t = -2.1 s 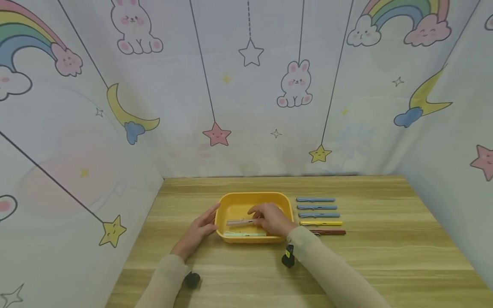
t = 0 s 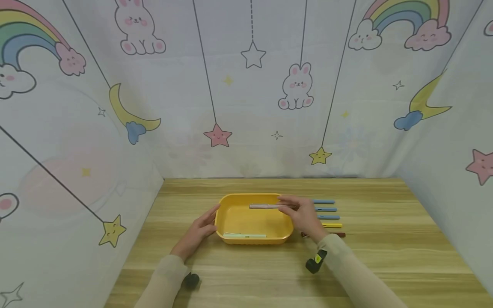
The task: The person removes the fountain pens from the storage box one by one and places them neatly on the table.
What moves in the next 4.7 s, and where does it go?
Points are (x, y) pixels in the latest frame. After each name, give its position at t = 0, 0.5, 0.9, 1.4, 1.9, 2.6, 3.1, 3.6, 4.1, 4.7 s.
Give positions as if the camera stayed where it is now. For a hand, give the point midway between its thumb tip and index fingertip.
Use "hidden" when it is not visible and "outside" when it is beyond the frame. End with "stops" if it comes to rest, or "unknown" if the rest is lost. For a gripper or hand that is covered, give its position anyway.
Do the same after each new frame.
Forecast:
pale pink fountain pen: (271, 206) (281, 206) (290, 209) (306, 217) (320, 227) (322, 243) stops
right hand: (273, 201) (284, 202) (294, 206) (310, 213) (323, 224) (323, 237) stops

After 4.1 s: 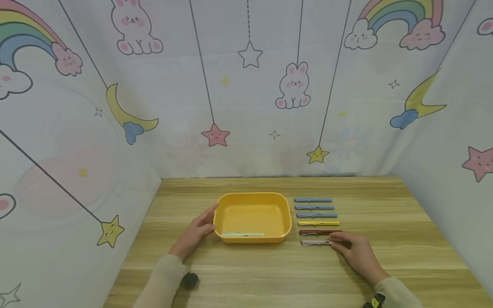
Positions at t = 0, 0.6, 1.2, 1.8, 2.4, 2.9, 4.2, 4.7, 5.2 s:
right hand: (324, 238) (323, 238) (324, 237) (322, 228) (308, 217) (291, 208) (247, 216) (245, 225) (246, 226)

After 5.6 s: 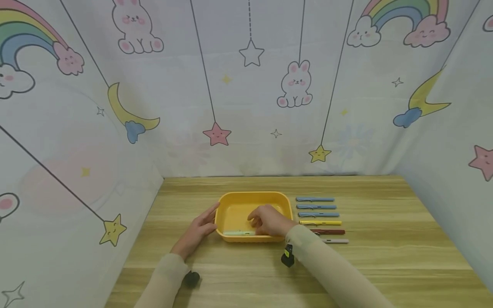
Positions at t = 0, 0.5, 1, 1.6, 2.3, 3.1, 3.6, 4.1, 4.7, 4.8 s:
mint green fountain pen: (245, 233) (246, 232) (248, 227) (249, 221) (256, 209) (270, 211) (284, 213) (296, 220) (314, 235) (317, 237)
right hand: (248, 225) (248, 225) (250, 221) (251, 213) (257, 208) (274, 211) (289, 212) (302, 219) (318, 231) (321, 234)

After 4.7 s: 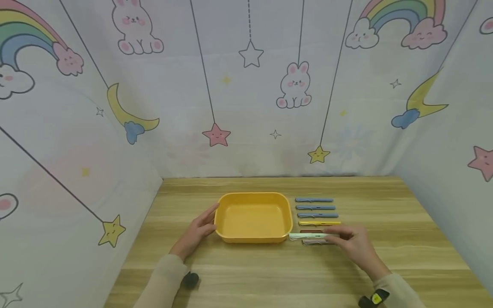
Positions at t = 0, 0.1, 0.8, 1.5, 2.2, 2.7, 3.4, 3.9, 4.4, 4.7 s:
mint green fountain pen: (313, 235) (316, 238) (324, 251) (327, 253) (327, 252) (327, 252) (344, 252) stops
right hand: (318, 232) (320, 234) (327, 247) (328, 250) (329, 249) (330, 249) (326, 231) (306, 213) (275, 210) (264, 210)

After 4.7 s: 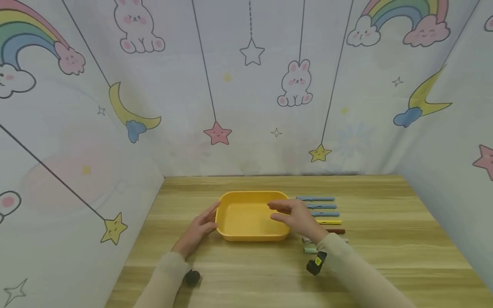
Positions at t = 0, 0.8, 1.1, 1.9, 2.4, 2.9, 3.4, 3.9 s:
yellow fountain pen: hidden hidden hidden hidden hidden (253, 229) (249, 226) (249, 217)
right hand: (265, 209) (250, 218) (250, 225) (256, 225) (253, 225) (252, 224) (252, 218) (251, 210)

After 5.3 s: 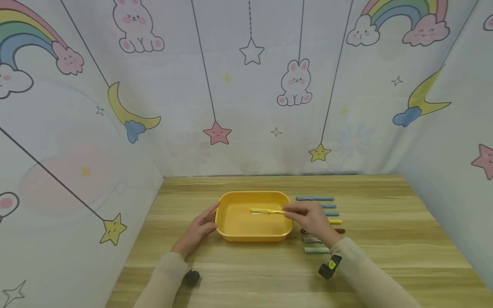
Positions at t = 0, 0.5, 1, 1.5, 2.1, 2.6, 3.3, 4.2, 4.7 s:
yellow fountain pen: (273, 211) (285, 220) (301, 228) (316, 242) (329, 258) (332, 262) stops
right hand: (279, 210) (292, 218) (308, 227) (324, 241) (337, 257) (339, 261) (335, 258) stops

